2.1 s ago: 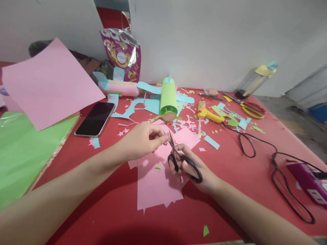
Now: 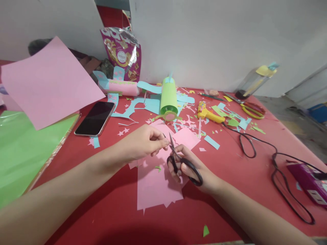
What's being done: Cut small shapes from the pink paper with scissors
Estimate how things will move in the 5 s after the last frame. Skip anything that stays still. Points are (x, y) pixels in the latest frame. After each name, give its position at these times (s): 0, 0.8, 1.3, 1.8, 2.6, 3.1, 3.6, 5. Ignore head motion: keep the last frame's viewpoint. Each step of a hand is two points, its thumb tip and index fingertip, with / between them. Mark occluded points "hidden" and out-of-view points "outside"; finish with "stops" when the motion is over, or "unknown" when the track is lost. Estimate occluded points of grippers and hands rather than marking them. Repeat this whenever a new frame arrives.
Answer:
left hand: (170, 143)/(158, 153) (171, 142)/(159, 154) (171, 143)/(161, 153) (171, 143)/(160, 154) (174, 141)/(166, 153) (175, 140)/(167, 154) (176, 142)/(171, 155) (175, 143)/(169, 157)

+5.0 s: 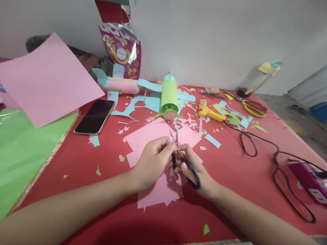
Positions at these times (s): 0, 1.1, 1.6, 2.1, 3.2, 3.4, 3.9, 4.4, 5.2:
black-handled scissors: (178, 153) (179, 153) (179, 153) (178, 153) (193, 145) (192, 145) (193, 144) (188, 145) (178, 153)
small pink paper piece: (175, 143) (175, 143) (176, 144) (175, 143) (180, 153) (179, 152) (180, 150) (174, 141) (171, 138)
left hand: (176, 142)/(170, 156) (176, 144)/(172, 157) (177, 145)/(174, 156) (176, 144)/(172, 156) (180, 155)/(171, 164) (178, 152)/(170, 160) (177, 148)/(173, 159) (174, 141)/(168, 151) (169, 137)/(166, 145)
right hand: (182, 163)/(177, 156) (183, 164)/(178, 156) (185, 164)/(179, 157) (183, 162)/(178, 155) (181, 155)/(193, 143) (181, 153)/(192, 142) (181, 152)/(193, 142) (178, 154)/(188, 143) (183, 164)/(178, 154)

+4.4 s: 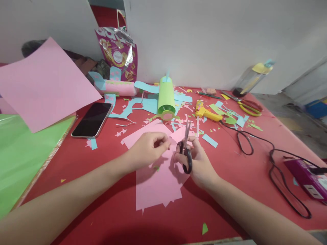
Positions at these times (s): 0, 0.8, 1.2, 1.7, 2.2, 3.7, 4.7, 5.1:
black-handled scissors: (185, 146) (175, 154) stops
right hand: (175, 155)/(184, 144) (179, 164)/(175, 154) (181, 165)/(176, 154) (180, 165)/(175, 154) (180, 164)/(176, 155) (180, 164)/(173, 158) stops

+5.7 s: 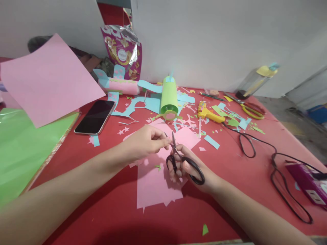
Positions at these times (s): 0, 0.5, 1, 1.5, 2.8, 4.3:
left hand: (173, 141)/(165, 151) (174, 140)/(167, 151) (175, 138)/(171, 149) (177, 138)/(169, 151) (176, 139)/(172, 152) (174, 142)/(170, 156)
right hand: (185, 162)/(177, 157) (184, 162)/(177, 157) (188, 161)/(178, 155) (190, 161)/(180, 156) (185, 161)/(178, 154) (178, 164)/(176, 156)

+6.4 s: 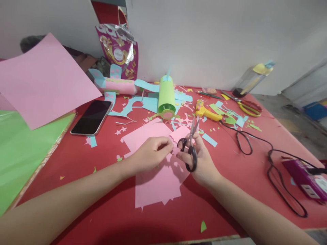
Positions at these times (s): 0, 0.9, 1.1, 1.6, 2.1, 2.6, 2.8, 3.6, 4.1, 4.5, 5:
black-handled scissors: (190, 142) (192, 141) (192, 141) (189, 142) (190, 142) (188, 144) (182, 148) (175, 153) stops
small pink paper piece: (176, 150) (176, 149) (176, 149) (176, 150) (176, 150) (171, 141) (166, 133) (170, 137) stops
left hand: (172, 146)/(168, 155) (174, 149)/(170, 160) (174, 149)/(169, 161) (175, 150)/(171, 160) (174, 150)/(172, 161) (170, 142)/(164, 152) (166, 133)/(163, 142) (165, 139)/(165, 147) stops
right hand: (177, 153)/(187, 140) (179, 151)/(189, 140) (179, 151)/(190, 140) (177, 152)/(188, 140) (178, 151)/(188, 140) (177, 152)/(187, 141) (175, 155)/(182, 145) (175, 165)/(177, 153) (175, 165)/(176, 153) (175, 164)/(176, 153) (175, 163)/(175, 155)

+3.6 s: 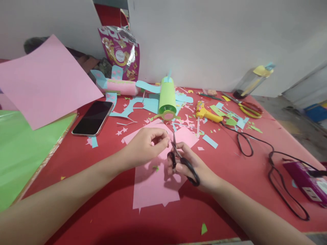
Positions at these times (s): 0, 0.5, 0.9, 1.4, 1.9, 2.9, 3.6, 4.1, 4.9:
left hand: (166, 140)/(166, 148) (168, 140)/(165, 148) (169, 138)/(166, 147) (169, 139)/(164, 148) (166, 139)/(160, 148) (163, 143)/(159, 152) (164, 142)/(159, 152) (167, 141)/(162, 151) (169, 141)/(165, 152)

